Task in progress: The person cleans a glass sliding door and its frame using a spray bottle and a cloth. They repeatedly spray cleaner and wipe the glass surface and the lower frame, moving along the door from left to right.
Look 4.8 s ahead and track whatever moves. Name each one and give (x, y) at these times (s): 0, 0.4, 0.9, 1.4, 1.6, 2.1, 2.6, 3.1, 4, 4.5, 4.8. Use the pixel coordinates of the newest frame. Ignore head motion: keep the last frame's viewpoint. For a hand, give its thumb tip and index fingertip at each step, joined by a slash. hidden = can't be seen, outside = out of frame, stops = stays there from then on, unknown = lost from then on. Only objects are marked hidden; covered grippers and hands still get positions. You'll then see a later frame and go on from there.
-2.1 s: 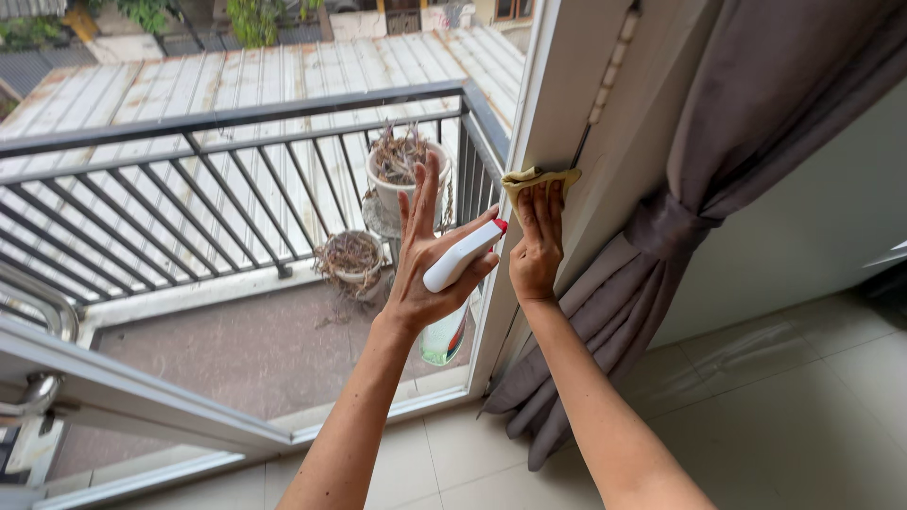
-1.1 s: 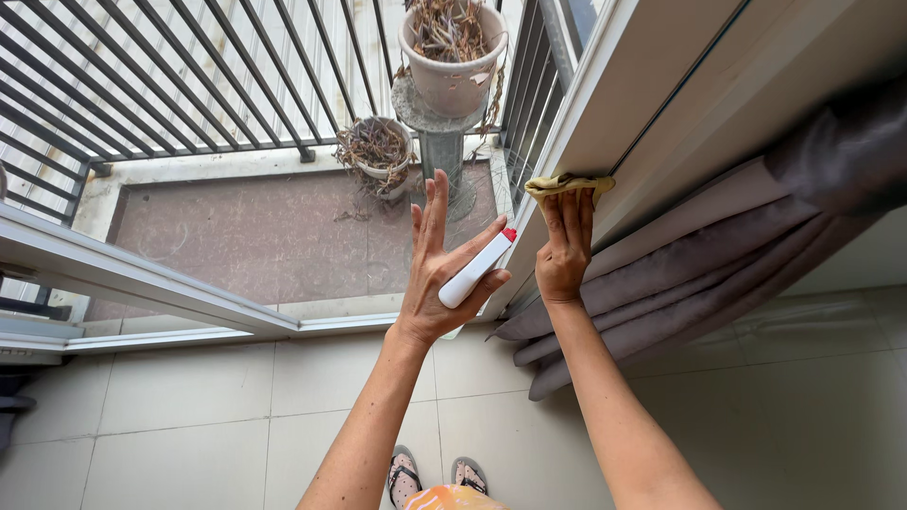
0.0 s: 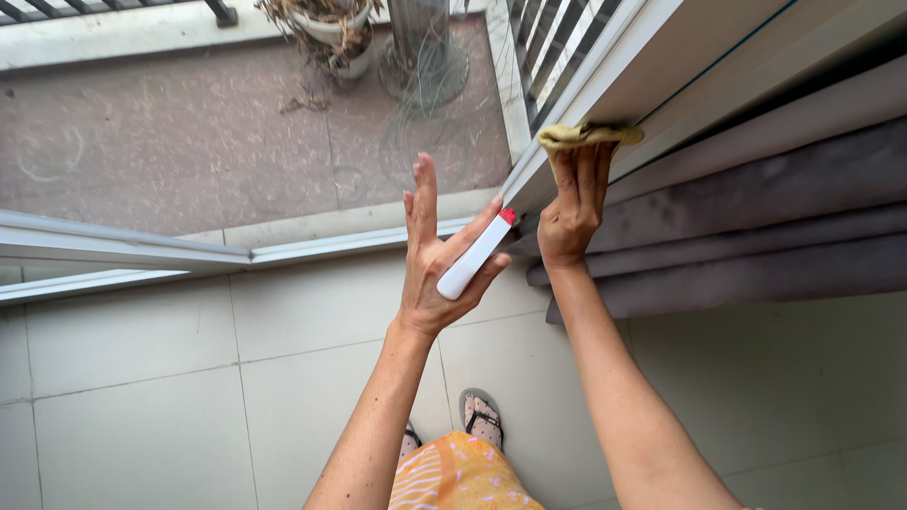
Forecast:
spray bottle with white head and red nozzle: (472, 258) (469, 264) (459, 274) (450, 281) (448, 280) (446, 281) (452, 281) (429, 287) (357, 307) (295, 325) (270, 341)
yellow cleaning cloth: (588, 136) (557, 162) (553, 171) (534, 194) (530, 201) (521, 212) (513, 220) (494, 231) (380, 256) (324, 282) (274, 271)
left hand: (514, 258)/(501, 204) (504, 268)/(495, 221) (486, 275)/(478, 239) (473, 281)/(466, 252) (470, 282)/(465, 254) (468, 283)/(460, 259) (473, 285)/(466, 259) (449, 287)/(440, 263) (372, 299)/(358, 283) (308, 314)/(285, 304) (280, 328)/(257, 321)
right hand: (571, 174)/(562, 141) (546, 194)/(539, 167) (540, 200)/(537, 178) (531, 214)/(534, 195) (524, 219)/(528, 202) (513, 230)/(517, 214) (501, 241)/(507, 224) (480, 238)/(500, 229) (385, 261)/(382, 246) (325, 288)/(321, 273) (293, 278)/(274, 268)

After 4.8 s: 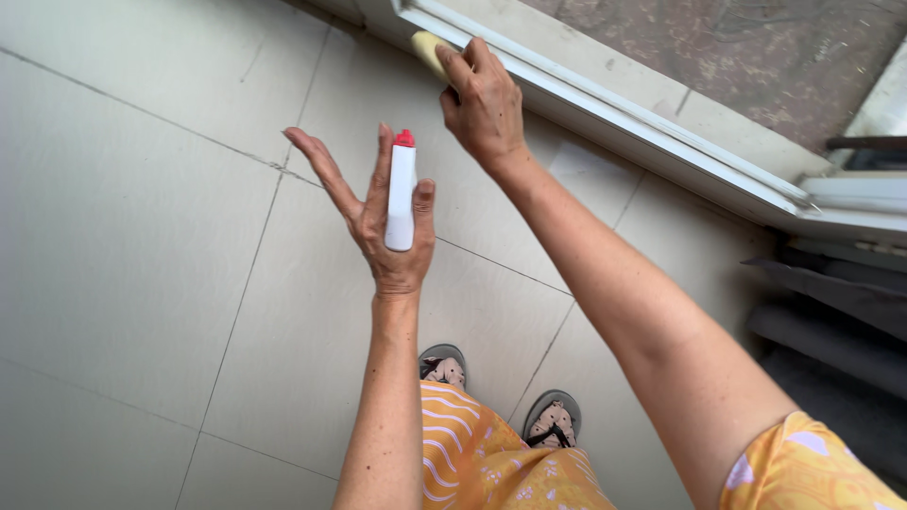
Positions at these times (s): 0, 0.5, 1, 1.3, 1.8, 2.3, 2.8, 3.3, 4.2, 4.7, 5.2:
spray bottle with white head and red nozzle: (401, 194) (419, 195) (469, 190) (532, 192) (643, 227) (699, 252) (703, 269) (715, 336) hidden hidden hidden
yellow cleaning cloth: (437, 54) (430, 29) (494, 57) (564, 97) (705, 169) (775, 208) (782, 227) (744, 275) outside hidden hidden
left hand: (434, 181)/(396, 137) (453, 186)/(419, 144) (511, 185)/(479, 131) (578, 191)/(552, 131) (691, 235)/(685, 173) (745, 271)/(753, 209) (748, 291)/(757, 227) (779, 353)/(780, 269) unknown
right hand: (454, 90)/(442, 48) (431, 53)/(422, 27) (493, 80)/(493, 53) (568, 126)/(567, 89) (698, 194)/(699, 159) (758, 234)/(769, 211) (746, 226)/(763, 217) (746, 278)/(742, 257) outside unknown

